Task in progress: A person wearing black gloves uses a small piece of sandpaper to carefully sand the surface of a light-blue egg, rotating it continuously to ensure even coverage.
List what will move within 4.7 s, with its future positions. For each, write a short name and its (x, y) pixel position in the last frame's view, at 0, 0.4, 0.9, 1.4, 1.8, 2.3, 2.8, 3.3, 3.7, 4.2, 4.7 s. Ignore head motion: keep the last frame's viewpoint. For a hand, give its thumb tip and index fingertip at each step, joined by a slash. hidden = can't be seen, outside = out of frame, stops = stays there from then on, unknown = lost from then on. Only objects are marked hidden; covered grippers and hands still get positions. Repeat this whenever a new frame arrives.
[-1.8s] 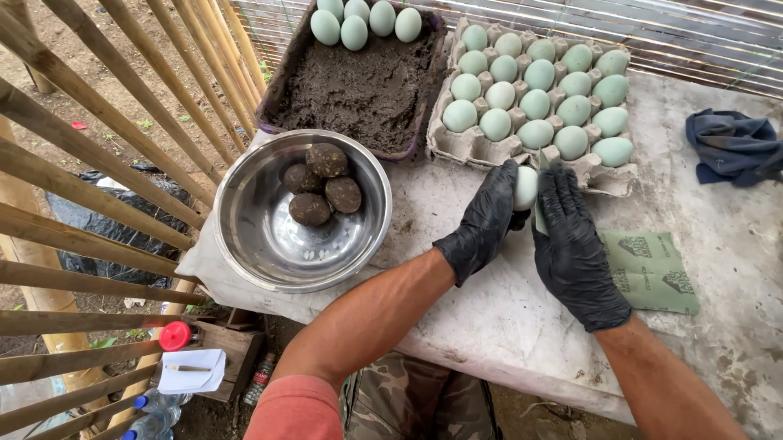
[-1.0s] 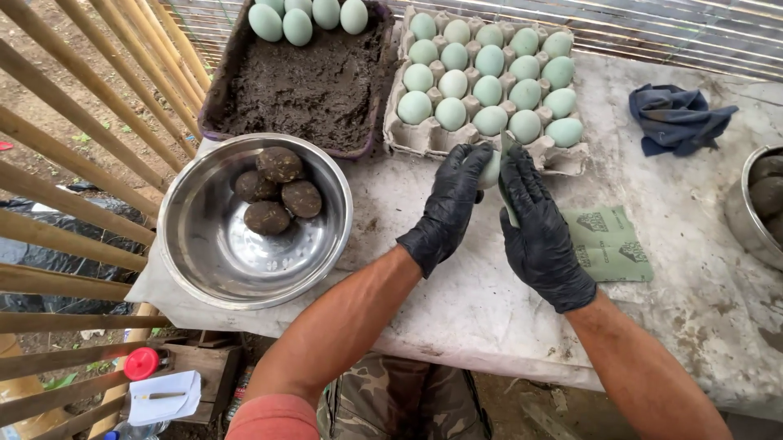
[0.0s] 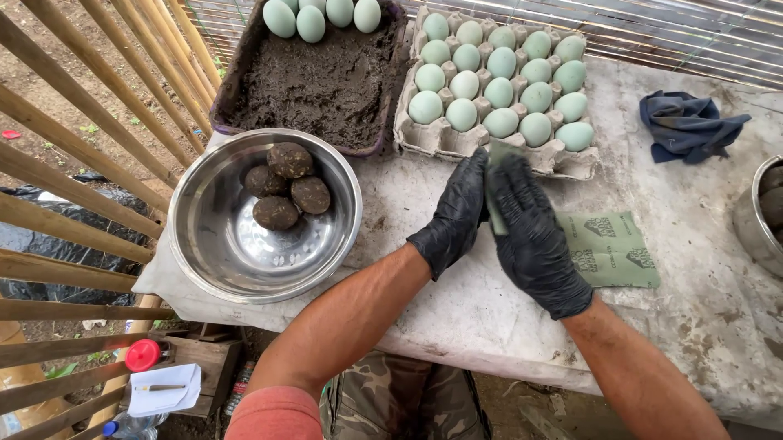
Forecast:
light-blue egg: (486, 169) (482, 169) (490, 178) (492, 174) (496, 169) (499, 172) (503, 176) (496, 172) (491, 169) stops
small green sandpaper piece: (497, 186) (494, 191) (509, 188) (525, 169) (515, 175) (503, 181) (522, 170) (502, 184) (510, 177) (502, 184) (505, 181)
left hand: (496, 157)/(499, 164) (478, 145)/(487, 161) (484, 144)/(499, 158) (476, 139)/(499, 156) (485, 146)/(496, 156) (495, 153)/(499, 153) (499, 155)/(507, 153) (491, 161)/(496, 148) (494, 153)/(492, 146) (494, 153)/(504, 139) (485, 154)/(500, 143)
right hand: (488, 213)/(485, 172) (487, 216)/(485, 173) (502, 204)/(503, 162) (525, 187)/(523, 156) (503, 203)/(508, 160) (493, 221)/(488, 180) (508, 199)/(516, 155) (498, 224)/(487, 178) (506, 206)/(500, 165) (497, 215)/(488, 177) (499, 209)/(497, 167)

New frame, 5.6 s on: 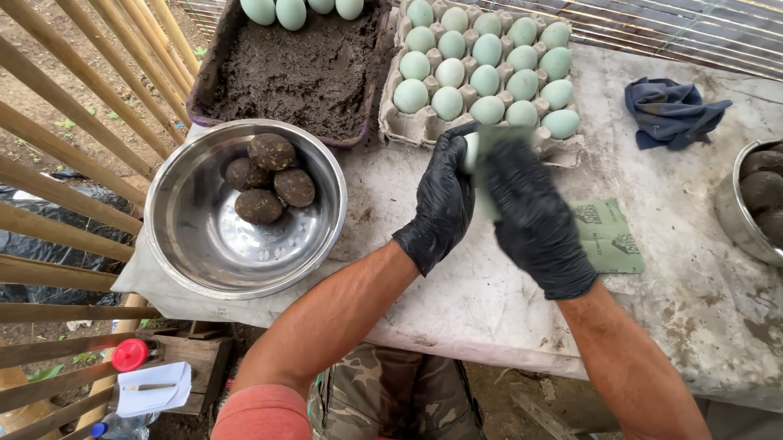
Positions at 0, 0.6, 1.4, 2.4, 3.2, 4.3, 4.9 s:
light-blue egg: (471, 152) (480, 146) hidden (474, 144) (499, 151) (490, 138) (482, 133)
small green sandpaper piece: (487, 169) (520, 156) (486, 180) (491, 170) (516, 175) (498, 163) (491, 160)
left hand: (462, 134)/(473, 118) (466, 135)/(479, 120) (472, 151)/(481, 142) (483, 139)/(485, 120) (484, 131)/(498, 124) (486, 129)/(485, 130) (486, 120)/(490, 114)
right hand: (500, 207)/(480, 161) (515, 192)/(514, 138) (476, 208)/(469, 166) (482, 200)/(480, 159) (498, 191)/(513, 141) (489, 196)/(491, 147) (488, 193)/(488, 146)

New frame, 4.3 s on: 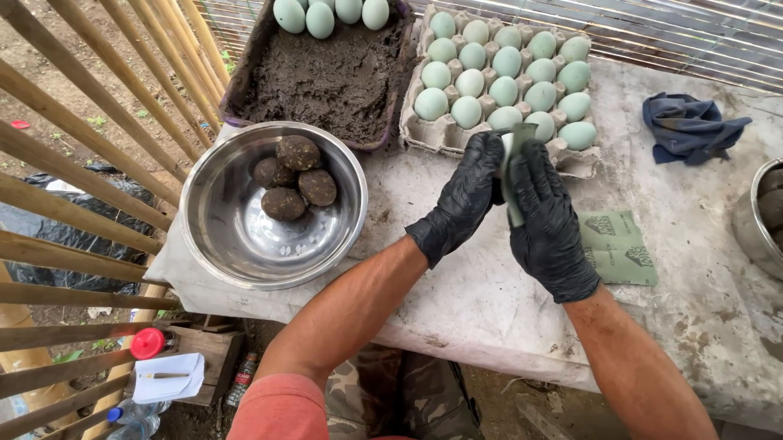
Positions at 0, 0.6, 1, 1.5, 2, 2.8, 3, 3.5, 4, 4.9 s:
light-blue egg: (507, 148) (499, 143) (511, 154) (500, 147) (509, 163) (492, 131) (472, 133) (470, 166) (471, 159) (474, 143)
small green sandpaper piece: (514, 171) (507, 169) (532, 177) (516, 174) (523, 180) (509, 161) (492, 152) (485, 177) (483, 179) (473, 187)
left hand: (502, 138)/(501, 140) (503, 130)/(507, 124) (508, 141)/(517, 127) (515, 134)/(514, 131) (524, 149)/(521, 154) (496, 109)/(488, 110) (476, 120)/(465, 112) (467, 147)/(470, 143) (465, 135)/(472, 134) (483, 123)/(486, 133)
right hand: (504, 203)/(508, 156) (503, 200)/(504, 155) (524, 188)/(533, 142) (511, 192)/(512, 159) (514, 201)/(519, 160) (506, 180)/(498, 139) (494, 183)/(480, 139) (497, 207)/(477, 165) (509, 219)/(478, 171) (500, 231)/(461, 182)

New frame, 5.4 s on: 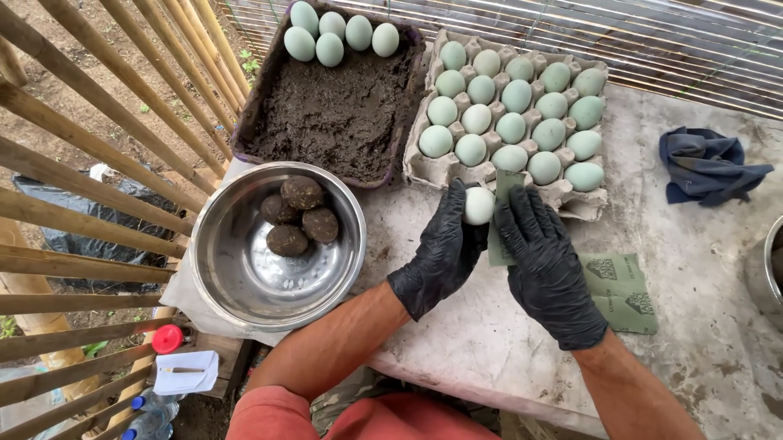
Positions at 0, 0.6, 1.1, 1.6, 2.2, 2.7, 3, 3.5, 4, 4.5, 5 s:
light-blue egg: (478, 205) (472, 207) (494, 212) (485, 212) (492, 217) (485, 208) (491, 216) (483, 199) (484, 214) (482, 229) (485, 234)
small green sandpaper piece: (500, 218) (493, 222) (519, 230) (494, 240) (503, 238) (498, 235) (506, 227) (476, 245) (498, 230) (505, 237) (506, 237)
left hand: (470, 170)/(480, 181) (471, 184)/(485, 181) (480, 191)/(499, 180) (484, 205)/(485, 188) (476, 199)/(503, 196) (499, 205)/(497, 191) (492, 195)/(502, 191) (483, 195)/(489, 185) (487, 201)/(494, 196) (485, 217)/(492, 210) (490, 219)/(493, 210)
right hand: (511, 256)/(491, 207) (501, 256)/(484, 213) (506, 250)/(515, 205) (502, 273)/(481, 231) (508, 256)/(500, 227) (505, 266)/(490, 220) (506, 255)/(502, 212) (489, 286)/(461, 244) (516, 265)/(491, 216) (496, 254)/(495, 226) (506, 254)/(495, 215)

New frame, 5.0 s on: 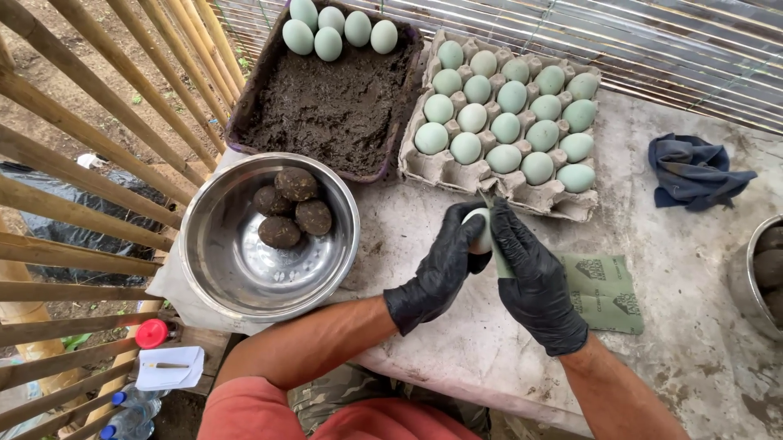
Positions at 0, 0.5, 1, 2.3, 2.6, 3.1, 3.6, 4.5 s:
light-blue egg: (477, 230) (461, 240) hidden (461, 203) (463, 205) (460, 226) (459, 221) (457, 211)
small green sandpaper piece: (498, 232) (477, 252) (460, 253) (458, 248) (458, 246) (477, 233) (466, 242) (519, 207)
left hand: (482, 215)/(485, 207) (454, 218)/(468, 223) (439, 207)/(454, 219) (452, 187)/(476, 191) (456, 205)/(475, 203) (458, 189)/(484, 194) (451, 206)/(469, 208) (432, 191)/(474, 191)
right hand: (497, 250)/(488, 210) (498, 268)/(461, 232) (487, 274)/(447, 248) (481, 281)/(442, 244) (484, 290)/(443, 248) (497, 265)/(468, 223) (493, 271)/(457, 236) (536, 221)/(528, 191)

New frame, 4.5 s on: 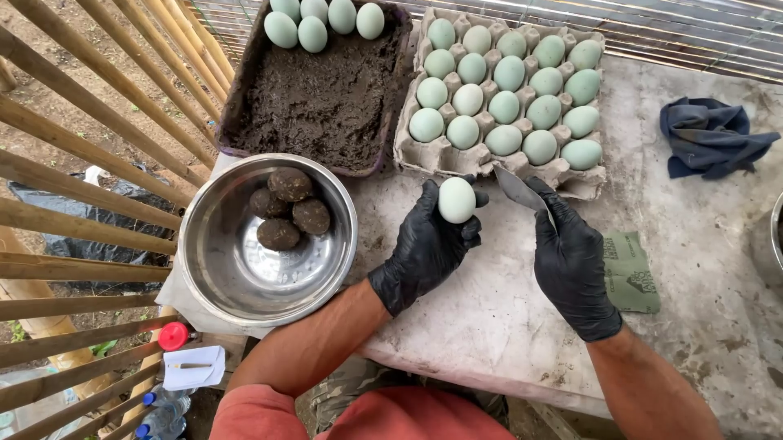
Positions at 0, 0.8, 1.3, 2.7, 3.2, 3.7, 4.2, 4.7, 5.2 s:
small green sandpaper piece: (520, 192) (484, 221) (459, 240) (452, 242) (478, 220) (458, 237) (482, 226) (489, 231) (463, 240)
left hand: (429, 181)/(474, 177) (456, 186)/(478, 183) (460, 182)/(474, 180) (455, 175)/(466, 168) (460, 177)/(469, 167) (465, 182)/(473, 166) (463, 181)/(458, 179) (468, 192)/(475, 171) (457, 187)/(476, 171)
right hand: (539, 205)/(528, 175) (494, 248)/(478, 204) (484, 273)/(451, 236) (467, 278)/(443, 233) (484, 253)/(476, 208) (470, 273)/(448, 229) (481, 250)/(479, 211) (492, 244)/(477, 209) (472, 265)/(449, 229)

